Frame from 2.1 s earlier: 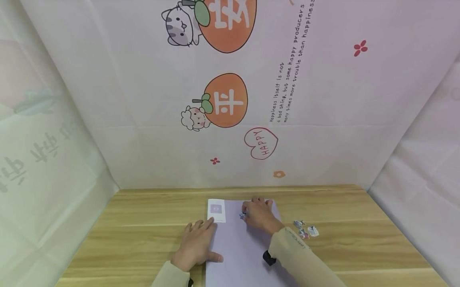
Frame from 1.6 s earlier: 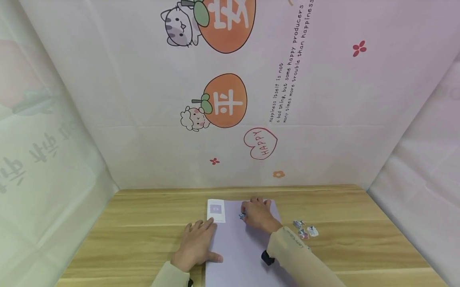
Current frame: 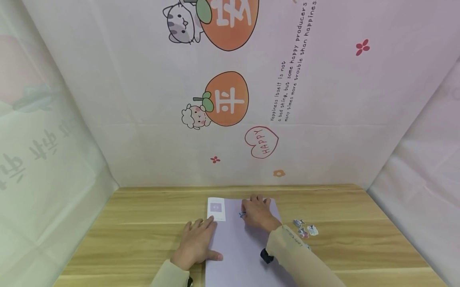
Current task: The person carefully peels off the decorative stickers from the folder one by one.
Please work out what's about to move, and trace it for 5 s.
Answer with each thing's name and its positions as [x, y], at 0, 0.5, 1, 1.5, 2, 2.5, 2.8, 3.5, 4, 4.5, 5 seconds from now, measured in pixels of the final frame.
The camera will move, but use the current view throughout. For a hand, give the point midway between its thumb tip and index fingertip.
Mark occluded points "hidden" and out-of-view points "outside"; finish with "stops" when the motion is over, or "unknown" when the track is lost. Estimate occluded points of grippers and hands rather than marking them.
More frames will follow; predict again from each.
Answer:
small blue-purple cartoon sticker: [243, 214] [243, 214] [243, 214] [242, 214] [242, 214] [242, 217] [243, 221] [252, 228] [263, 234] [269, 233] [285, 234]
right hand: [248, 216] [248, 216] [248, 216] [250, 214] [251, 215] [251, 218] [251, 221] [260, 227] [270, 234] [277, 234] [293, 235]

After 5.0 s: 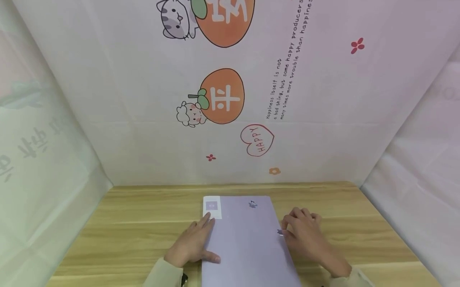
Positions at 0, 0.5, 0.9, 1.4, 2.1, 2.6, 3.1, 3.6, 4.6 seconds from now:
small blue-purple cartoon sticker: [280, 232] [296, 234] [307, 239] [309, 246] stops
right hand: [288, 233] [303, 235] [312, 241] [316, 246] stops

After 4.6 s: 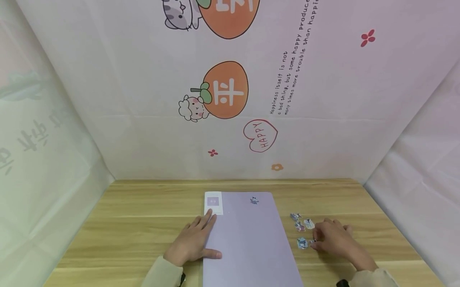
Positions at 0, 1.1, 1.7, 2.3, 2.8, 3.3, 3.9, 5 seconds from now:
right hand: [318, 242] [309, 231] [289, 221] [271, 213] [261, 209] [260, 203] stops

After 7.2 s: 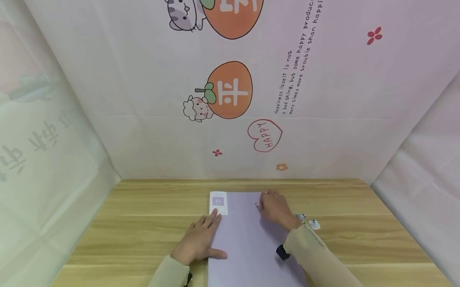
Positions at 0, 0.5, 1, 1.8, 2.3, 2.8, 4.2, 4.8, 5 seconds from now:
small blue-and-white cartoon sticker: [257, 206] [262, 208] [283, 213] [312, 232] [316, 235] stops
right hand: [267, 208] [272, 210] [292, 216] [320, 234] [324, 236] [322, 234] [256, 219] [240, 217] [240, 217]

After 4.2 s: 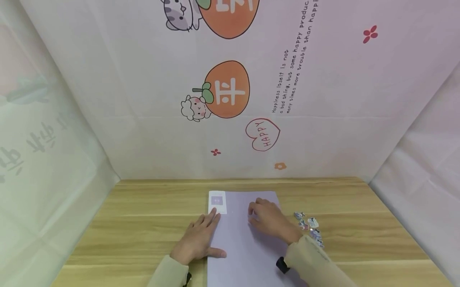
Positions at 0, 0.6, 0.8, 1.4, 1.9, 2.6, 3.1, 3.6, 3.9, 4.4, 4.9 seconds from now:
right hand: [255, 218] [239, 216] [238, 216] [239, 218] [240, 218] [242, 222] [248, 224] [258, 228] [263, 230] [275, 227] [303, 226]

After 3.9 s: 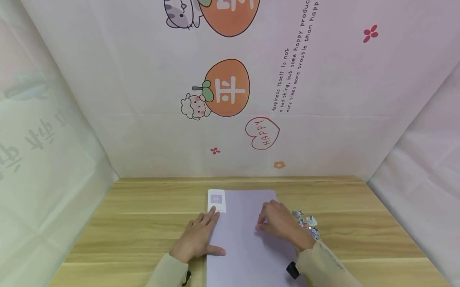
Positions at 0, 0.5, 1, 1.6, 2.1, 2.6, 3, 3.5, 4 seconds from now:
right hand: [262, 228] [274, 226] [302, 224] [307, 223] [309, 221] [311, 221] [312, 223] [308, 222] [294, 215]

